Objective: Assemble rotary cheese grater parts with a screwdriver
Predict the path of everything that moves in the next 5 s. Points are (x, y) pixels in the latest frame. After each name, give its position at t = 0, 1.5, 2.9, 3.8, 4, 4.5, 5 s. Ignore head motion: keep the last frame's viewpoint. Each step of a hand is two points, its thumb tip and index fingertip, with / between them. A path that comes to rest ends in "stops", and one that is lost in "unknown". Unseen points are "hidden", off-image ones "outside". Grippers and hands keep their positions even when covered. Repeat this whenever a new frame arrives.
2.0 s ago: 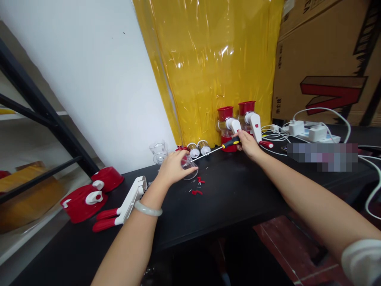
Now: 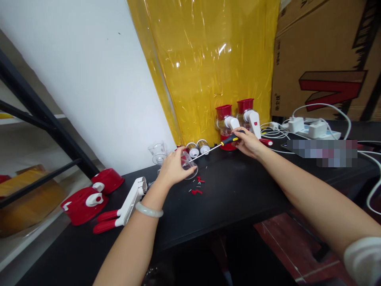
black and yellow screwdriver: (221, 145) (220, 145) (220, 146) (223, 147) (221, 153) stops
clear plastic grater housing: (187, 164) (186, 164) (186, 164) (177, 163) (183, 162) stops
left hand: (195, 167)/(187, 149) (194, 166)/(186, 151) (194, 167)/(186, 151) (190, 173)/(186, 155) (188, 178)/(192, 163) (190, 175)/(193, 159) (191, 172)/(194, 153)
right hand: (233, 133)/(235, 133) (233, 137)/(235, 132) (233, 135)/(235, 132) (234, 134)/(237, 135) (229, 138)/(232, 139) stops

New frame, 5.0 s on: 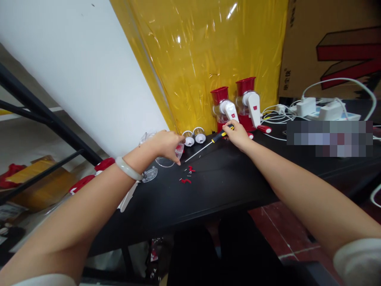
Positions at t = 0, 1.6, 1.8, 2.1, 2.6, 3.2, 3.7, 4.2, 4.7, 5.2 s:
clear plastic grater housing: (171, 151) (175, 158) stops
left hand: (180, 164)/(185, 144) (184, 163)/(177, 146) stops

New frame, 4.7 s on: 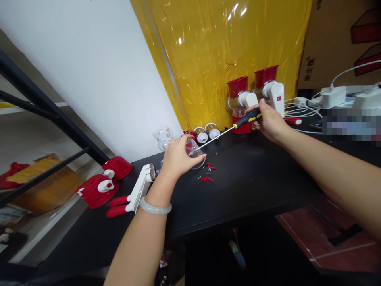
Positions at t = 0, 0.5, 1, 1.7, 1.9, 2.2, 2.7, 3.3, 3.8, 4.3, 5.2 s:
right hand: (256, 101)/(249, 112) (255, 102)/(250, 113) (251, 106)/(252, 114) (254, 103)/(253, 113) (251, 108)/(255, 113) (252, 105)/(255, 114) (247, 111)/(252, 118) (248, 111)/(252, 116) (252, 105)/(251, 116) (252, 105)/(251, 114) unknown

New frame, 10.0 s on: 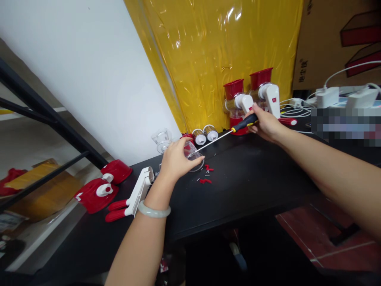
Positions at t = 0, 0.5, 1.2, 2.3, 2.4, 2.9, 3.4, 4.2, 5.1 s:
right hand: (249, 107)/(249, 117) (247, 108)/(250, 116) (248, 115)/(250, 114) (249, 108)/(249, 117) (246, 110)/(249, 117) (245, 111)/(248, 116) (246, 111)/(249, 117) (253, 103)/(248, 117) (248, 108)/(249, 116)

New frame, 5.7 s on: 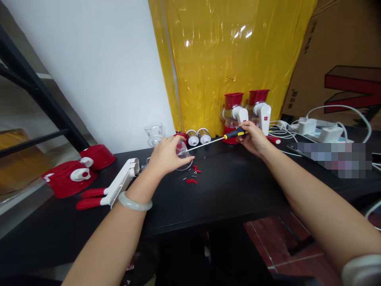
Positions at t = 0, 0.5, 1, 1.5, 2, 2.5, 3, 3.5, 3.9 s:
black and yellow screwdriver: (223, 137) (223, 138) (223, 138) (223, 138) (223, 139) (229, 132) (213, 145) (211, 152) (224, 151)
clear plastic grater housing: (182, 153) (182, 153) (182, 153) (181, 153) (182, 154) (182, 154) (170, 140) stops
left hand: (193, 157)/(186, 142) (192, 158)/(184, 138) (193, 158)/(184, 138) (192, 158)/(184, 138) (192, 158)/(184, 138) (192, 161)/(186, 137) (186, 153)/(203, 141) (188, 150)/(204, 142) (190, 151)/(199, 141)
right hand: (240, 125)/(242, 127) (242, 128)/(243, 127) (243, 125)/(242, 127) (243, 122)/(241, 128) (239, 124)/(242, 130) (247, 120)/(251, 125) (224, 141)/(225, 139) (218, 155)/(217, 146) (192, 163)/(192, 140)

